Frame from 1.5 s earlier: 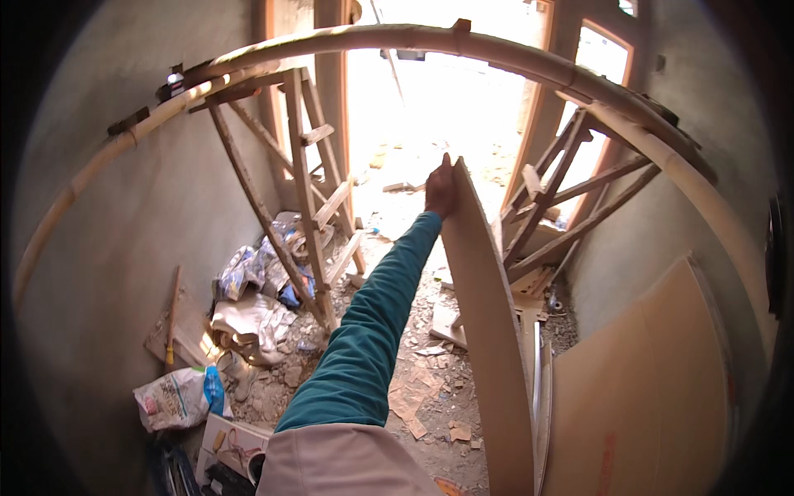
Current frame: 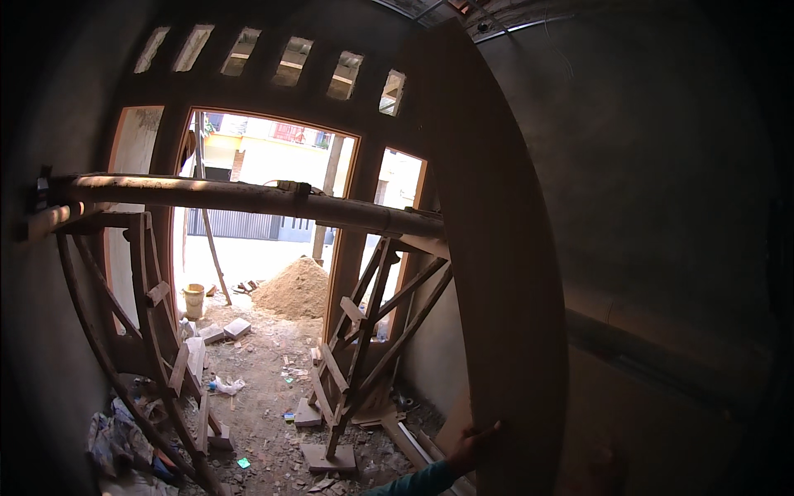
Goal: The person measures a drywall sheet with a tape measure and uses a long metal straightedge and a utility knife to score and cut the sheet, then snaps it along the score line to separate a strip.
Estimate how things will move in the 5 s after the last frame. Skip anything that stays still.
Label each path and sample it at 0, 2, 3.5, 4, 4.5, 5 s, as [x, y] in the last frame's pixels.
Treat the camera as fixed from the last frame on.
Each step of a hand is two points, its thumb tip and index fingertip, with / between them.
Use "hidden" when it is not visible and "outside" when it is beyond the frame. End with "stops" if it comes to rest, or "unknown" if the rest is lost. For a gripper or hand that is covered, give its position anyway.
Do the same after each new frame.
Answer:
long drywall strip: [506, 291] [313, 312] [207, 234] [147, 198] [102, 200] [85, 259]
red utility knife: hidden hidden hidden [228, 208] [173, 216] [160, 189]
left hand: [500, 424]/[502, 421] [287, 281]/[288, 262] [246, 387]/[190, 357] outside outside outside
right hand: [587, 466]/[597, 460] [412, 464]/[412, 459] [234, 241]/[226, 229] [206, 213]/[200, 202] [153, 221]/[148, 222] [134, 190]/[131, 193]

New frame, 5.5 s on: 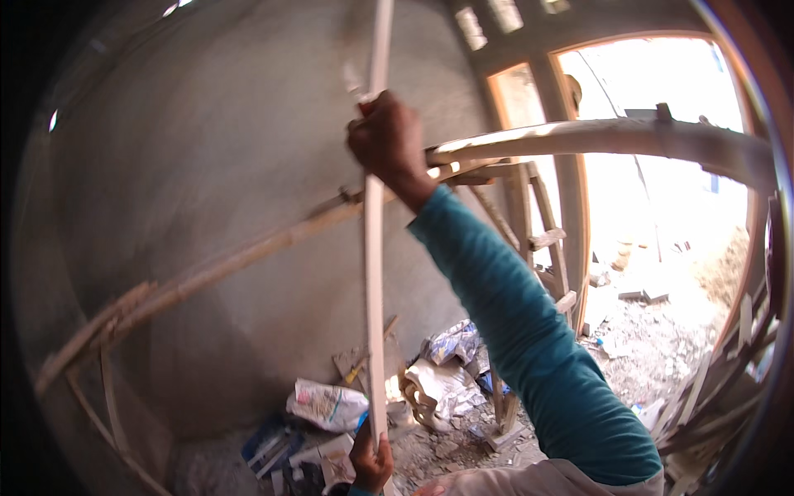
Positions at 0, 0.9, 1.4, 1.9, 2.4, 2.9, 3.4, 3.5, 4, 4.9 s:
long drywall strip: [373, 217] [365, 207] [372, 223] [284, 232] [239, 189] [266, 198] [313, 192] [324, 189] [313, 201] [312, 158]
red utility knife: [361, 102] [434, 112] [460, 155] [416, 150] [384, 148] [362, 148] [399, 151] [399, 152] [393, 238] outside
left hand: [378, 438]/[371, 421] [279, 452]/[272, 445] [217, 427]/[205, 415] [164, 326]/[164, 313] [153, 251]/[156, 241] [175, 247]/[176, 237] [194, 256]/[195, 246] [198, 253]/[199, 244] [201, 259]/[200, 249] [418, 473]/[424, 464]
right hand: [360, 117]/[369, 117] [413, 137]/[432, 130] [430, 171]/[448, 167] [432, 144]/[429, 155] [403, 117]/[407, 129] [343, 178]/[355, 166] [375, 148]/[385, 158] [378, 147]/[388, 158] [374, 229]/[385, 237] outside

